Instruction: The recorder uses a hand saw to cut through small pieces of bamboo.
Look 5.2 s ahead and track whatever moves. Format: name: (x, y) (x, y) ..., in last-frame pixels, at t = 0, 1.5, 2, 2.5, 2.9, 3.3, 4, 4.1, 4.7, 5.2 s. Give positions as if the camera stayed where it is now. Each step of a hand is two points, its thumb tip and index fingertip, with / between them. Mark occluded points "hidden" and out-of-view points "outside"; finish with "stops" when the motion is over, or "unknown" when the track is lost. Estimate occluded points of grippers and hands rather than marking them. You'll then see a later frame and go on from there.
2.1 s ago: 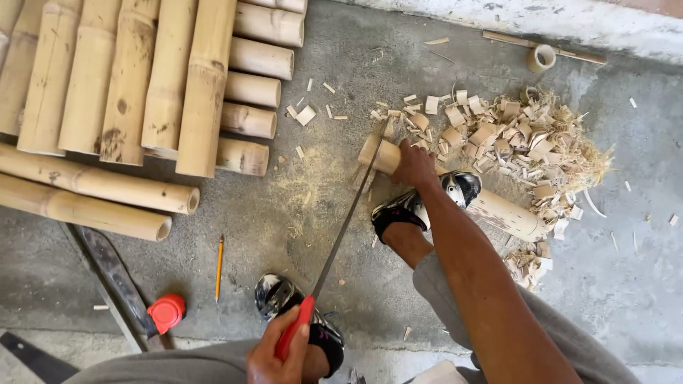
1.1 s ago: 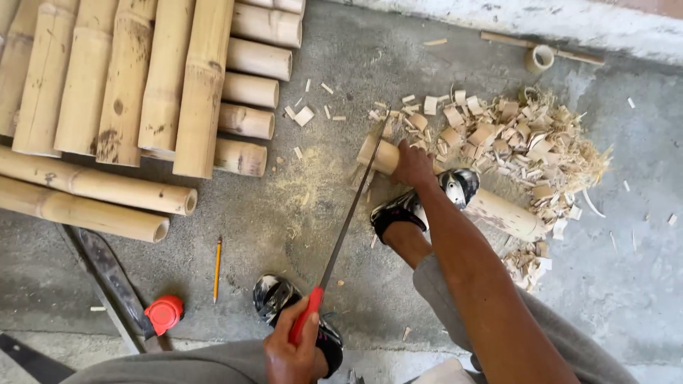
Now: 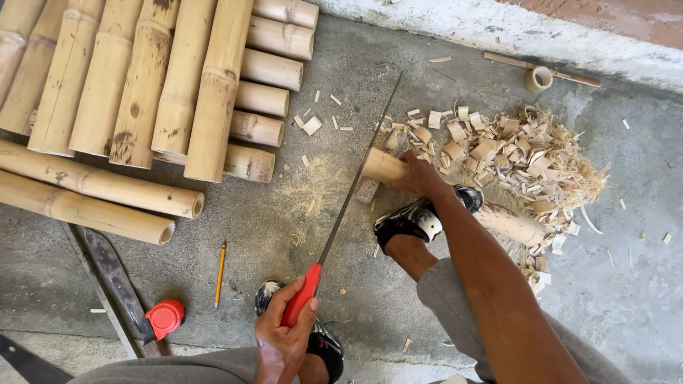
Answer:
hand saw with red handle: (338, 221) (339, 237) (335, 239) (338, 232) (317, 256) (363, 193) (331, 244) (328, 248) (331, 238) (330, 244)
left hand: (312, 302)/(299, 281) (312, 304)/(302, 282) (303, 302)/(298, 282) (302, 294)/(298, 275) (276, 324)/(269, 309) (334, 257)/(330, 242) (296, 310)/(291, 294) (295, 308)/(289, 292) (299, 304)/(293, 288) (303, 303)/(295, 285)
right hand: (390, 189)/(402, 159) (388, 159)/(405, 162) stops

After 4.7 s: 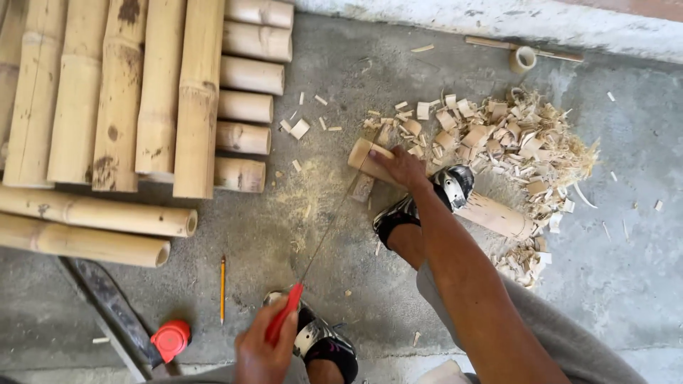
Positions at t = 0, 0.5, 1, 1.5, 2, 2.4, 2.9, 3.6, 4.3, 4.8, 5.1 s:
hand saw with red handle: (319, 246) (318, 253) (323, 244) (330, 237) (333, 233) (362, 167) (362, 161) (346, 193) (358, 162) (343, 204) (330, 233)
left hand: (292, 318)/(284, 301) (295, 317)/(286, 299) (295, 311)/(286, 294) (301, 304)/(294, 287) (309, 288)/(302, 271) (343, 212)/(336, 204) (339, 212)/(334, 204) (325, 241)/(320, 230) (336, 214)/(330, 206) (327, 259)/(321, 248) (308, 299)/(299, 282)
right hand: (373, 155)/(393, 154) (371, 155)/(391, 154) (372, 156)/(393, 155) (373, 155)/(394, 153) (372, 155)/(393, 154) (374, 153)/(396, 147) (372, 158)/(393, 155) (383, 183)/(398, 155) (384, 182)/(399, 157) (383, 186)/(395, 157) (380, 187)/(393, 159)

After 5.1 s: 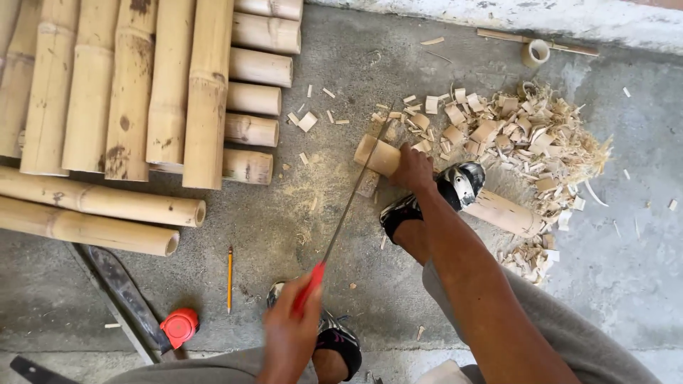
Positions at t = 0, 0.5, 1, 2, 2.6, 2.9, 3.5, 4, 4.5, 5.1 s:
hand saw with red handle: (339, 226) (339, 223) (334, 231) (355, 187) (354, 191) (335, 233) (350, 205) (353, 198) (355, 191) (356, 190)
left hand: (317, 290)/(309, 273) (315, 290)/(306, 274) (309, 297)/(301, 281) (339, 241)/(334, 233) (337, 247)/(330, 237) (313, 299)/(305, 285) (333, 263)/(327, 252) (332, 260)/(325, 250) (338, 252)/(331, 241) (338, 245)/(331, 235)

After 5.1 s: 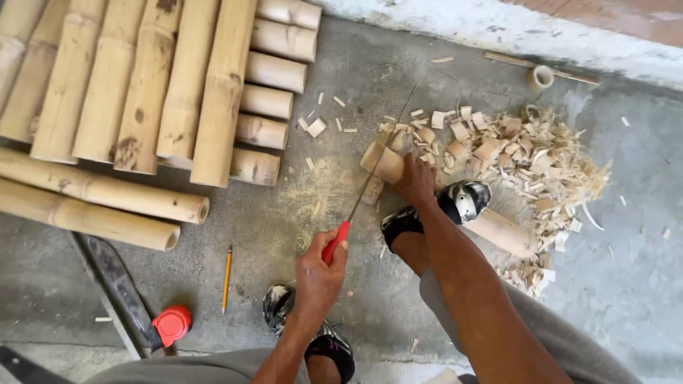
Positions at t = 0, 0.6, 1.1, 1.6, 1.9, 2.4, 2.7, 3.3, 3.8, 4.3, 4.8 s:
hand saw with red handle: (364, 189) (357, 199) (358, 192) (357, 196) (334, 254) (330, 263) (356, 199) (356, 181) (333, 222) (342, 217) (333, 232)
pale bamboo tube: (489, 225) (489, 220) (487, 218) (486, 216) (487, 218) (484, 218) (486, 214) (485, 219) (488, 201) (490, 205) (491, 213)
left hand: (343, 242)/(337, 233) (336, 259)/(329, 247) (339, 253)/(333, 247) (339, 253)/(331, 243) (313, 314)/(304, 297) (304, 334)/(294, 318) (335, 260)/(327, 250) (322, 261)/(315, 242) (301, 298)/(290, 281) (313, 288)/(308, 271) (299, 302)/(291, 289)

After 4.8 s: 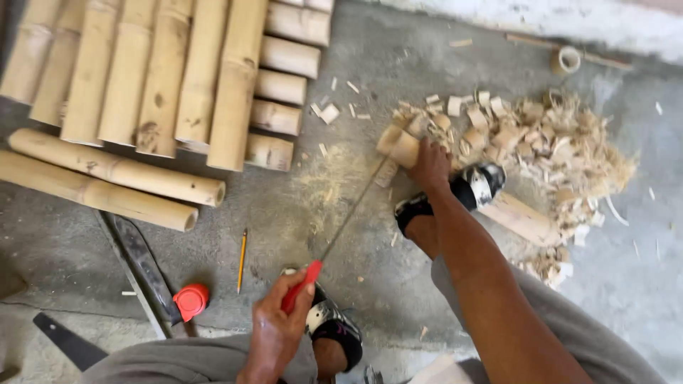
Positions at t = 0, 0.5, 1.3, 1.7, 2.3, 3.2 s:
hand saw with red handle: (344, 224) (364, 187) (360, 214) (350, 234) (336, 193) (334, 170)
left hand: (309, 290)/(302, 278) (337, 254)/(332, 242) (332, 280)/(323, 268) (321, 297)/(311, 283) (299, 273)/(292, 257) (306, 244)/(301, 231)

